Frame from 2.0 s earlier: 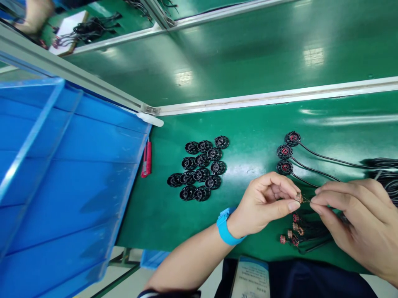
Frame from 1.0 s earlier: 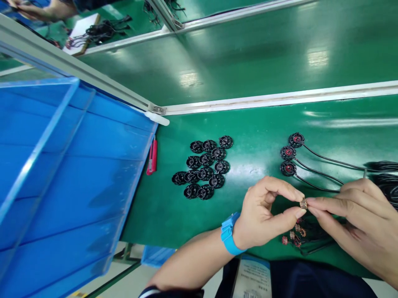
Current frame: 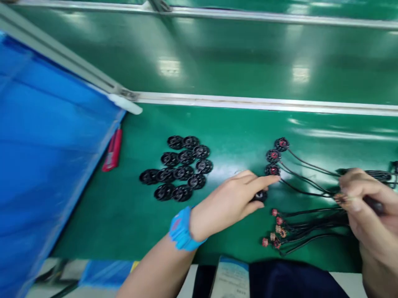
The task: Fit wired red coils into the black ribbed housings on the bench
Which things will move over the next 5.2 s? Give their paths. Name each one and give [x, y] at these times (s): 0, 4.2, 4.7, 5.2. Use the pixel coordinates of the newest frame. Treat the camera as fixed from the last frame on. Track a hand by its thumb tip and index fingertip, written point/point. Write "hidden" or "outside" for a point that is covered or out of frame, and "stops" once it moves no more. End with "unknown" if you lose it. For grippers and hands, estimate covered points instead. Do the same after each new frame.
wired copper-red coil: [341, 199] [274, 196] [276, 179] [276, 179]
wired red coil: [275, 213] [275, 213] [275, 213] [283, 201]
black ribbed housing: [261, 195] [276, 197] [275, 179] [275, 179]
left hand: [258, 203]/[277, 180] [282, 208]/[279, 193] [280, 222]/[278, 208] [287, 210]/[285, 201]
right hand: [335, 194]/[337, 198] [297, 207]/[299, 221] unknown

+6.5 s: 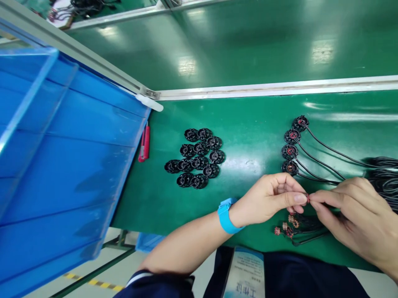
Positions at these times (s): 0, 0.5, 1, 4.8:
wired red coil: [307, 199] outside [324, 197] hidden
black ribbed housing: [215, 143] [217, 142] [288, 188] [293, 189]
left hand: [316, 199]/[302, 197] [222, 149]/[218, 138] [282, 190]/[295, 182] [297, 197]/[301, 198]
right hand: [316, 201]/[315, 199] outside/[395, 180] [334, 200]/[335, 198] [328, 213]/[325, 208]

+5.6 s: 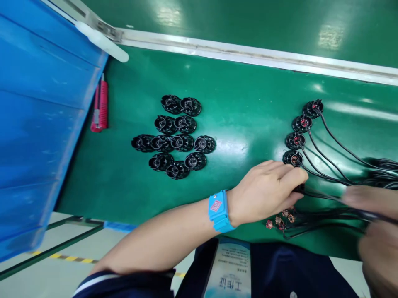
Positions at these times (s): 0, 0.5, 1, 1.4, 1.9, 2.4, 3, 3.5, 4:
wired red coil: hidden hidden [307, 196] [311, 200] [314, 203] [323, 209] [319, 207] outside hidden
black ribbed housing: [298, 187] [297, 168] stops
thin dark hand tool: hidden hidden hidden [356, 223] [369, 231] [358, 227] [359, 230] hidden hidden
left hand: [299, 192]/[299, 184] [294, 212]/[290, 201] [306, 200]/[305, 193] [318, 214]/[309, 195] [322, 222]/[310, 203] [320, 226]/[316, 214] [317, 222]/[307, 192] [208, 129]/[198, 105] [275, 186]/[294, 182]

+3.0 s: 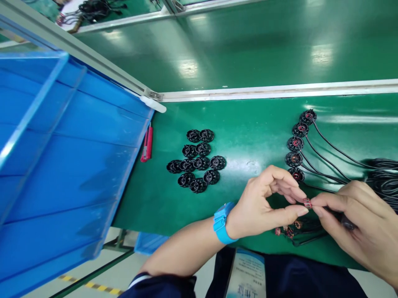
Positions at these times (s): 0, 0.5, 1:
wired red coil: [307, 203] outside hidden
left hand: [310, 217]/[295, 191] [219, 151]/[212, 134] [277, 192]/[293, 187]
right hand: [321, 206]/[318, 205] outside unknown

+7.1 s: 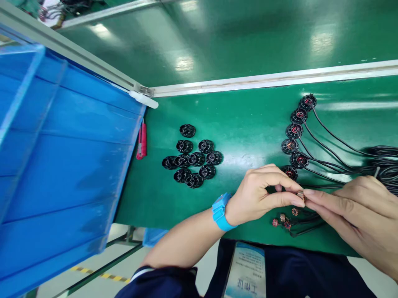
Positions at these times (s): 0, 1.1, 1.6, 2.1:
wired copper-red coil: [300, 196] outside [343, 192] [309, 199]
black ribbed housing: [206, 147] [205, 146] [247, 176] [274, 192]
thin dark hand tool: [377, 172] outside hidden hidden
left hand: [309, 211]/[303, 196] [224, 150]/[214, 137] [251, 179]/[255, 171] [271, 199]/[278, 187]
right hand: [315, 200]/[307, 193] outside/[394, 182] unknown

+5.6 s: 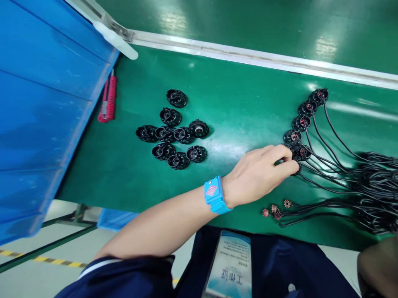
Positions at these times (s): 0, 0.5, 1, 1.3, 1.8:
wired copper-red coil: [287, 204] [287, 191] [301, 190] [305, 192] [308, 192]
left hand: [286, 170]/[289, 172] [288, 193]/[284, 190] [302, 198]/[302, 190] [311, 203]/[305, 194] [312, 203]/[309, 198]

